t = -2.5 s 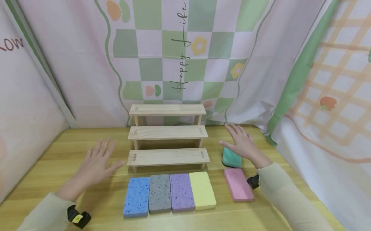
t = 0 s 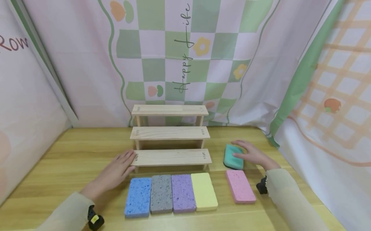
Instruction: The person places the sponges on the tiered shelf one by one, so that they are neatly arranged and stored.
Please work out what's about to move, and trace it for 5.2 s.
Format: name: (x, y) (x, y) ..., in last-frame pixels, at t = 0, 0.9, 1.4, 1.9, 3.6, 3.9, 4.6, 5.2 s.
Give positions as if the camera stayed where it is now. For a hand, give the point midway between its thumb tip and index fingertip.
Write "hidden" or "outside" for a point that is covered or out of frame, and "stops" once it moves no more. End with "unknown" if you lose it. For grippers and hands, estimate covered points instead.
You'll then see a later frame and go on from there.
teal sponge with dark scouring pad: (234, 157) (234, 157) (233, 156) (233, 154) (233, 152) (234, 149) (235, 140) (235, 130)
right hand: (240, 148) (239, 154) (240, 153) (242, 154) (244, 153) (244, 150) (246, 140) (245, 130)

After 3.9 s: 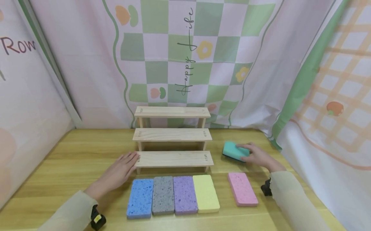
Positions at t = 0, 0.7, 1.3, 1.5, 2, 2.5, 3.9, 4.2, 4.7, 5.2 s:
teal sponge with dark scouring pad: (236, 151) (237, 142) (237, 132) (236, 129) (230, 122) (214, 115) (176, 102) (169, 102) (163, 104) (160, 105)
right hand: (246, 152) (248, 142) (247, 132) (247, 130) (240, 123) (225, 115) (186, 102) (180, 103) (174, 104) (171, 106)

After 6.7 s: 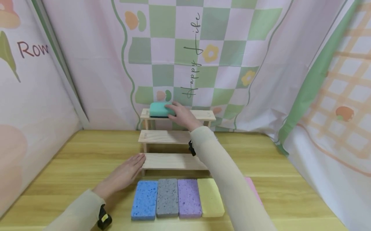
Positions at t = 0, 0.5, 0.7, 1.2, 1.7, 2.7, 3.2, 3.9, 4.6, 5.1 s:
right hand: (173, 111) (177, 107) (177, 107) (178, 113) (183, 121) (205, 131) (220, 135) (232, 147) (239, 160) (242, 175)

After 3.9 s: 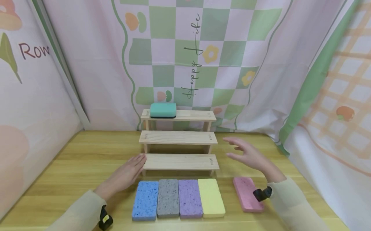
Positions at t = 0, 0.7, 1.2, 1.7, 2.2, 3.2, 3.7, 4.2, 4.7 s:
pink sponge: (248, 194) (248, 194) (248, 194) (250, 195) (248, 192) (241, 178) stops
right hand: (233, 147) (239, 160) (242, 175) (246, 183) (248, 180) (253, 174) (249, 178) stops

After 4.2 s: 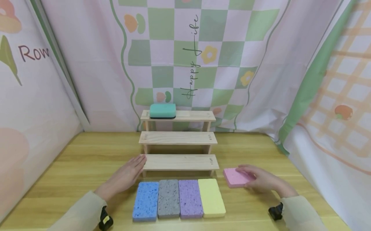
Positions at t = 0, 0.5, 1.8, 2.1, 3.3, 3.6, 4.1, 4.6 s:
pink sponge: (239, 177) (239, 176) (244, 152) (245, 145) (230, 129) (225, 126) (214, 121) (206, 117)
right hand: (248, 177) (247, 177) (253, 155) (254, 148) (238, 131) (233, 128) (222, 123) (214, 119)

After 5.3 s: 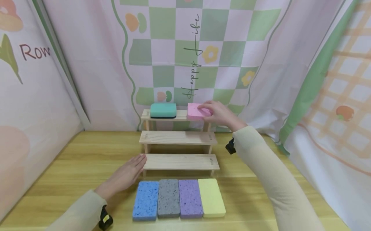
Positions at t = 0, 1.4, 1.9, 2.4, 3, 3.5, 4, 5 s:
right hand: (208, 114) (201, 114) (201, 115) (201, 115) (203, 112) (207, 112) (211, 120) (214, 147)

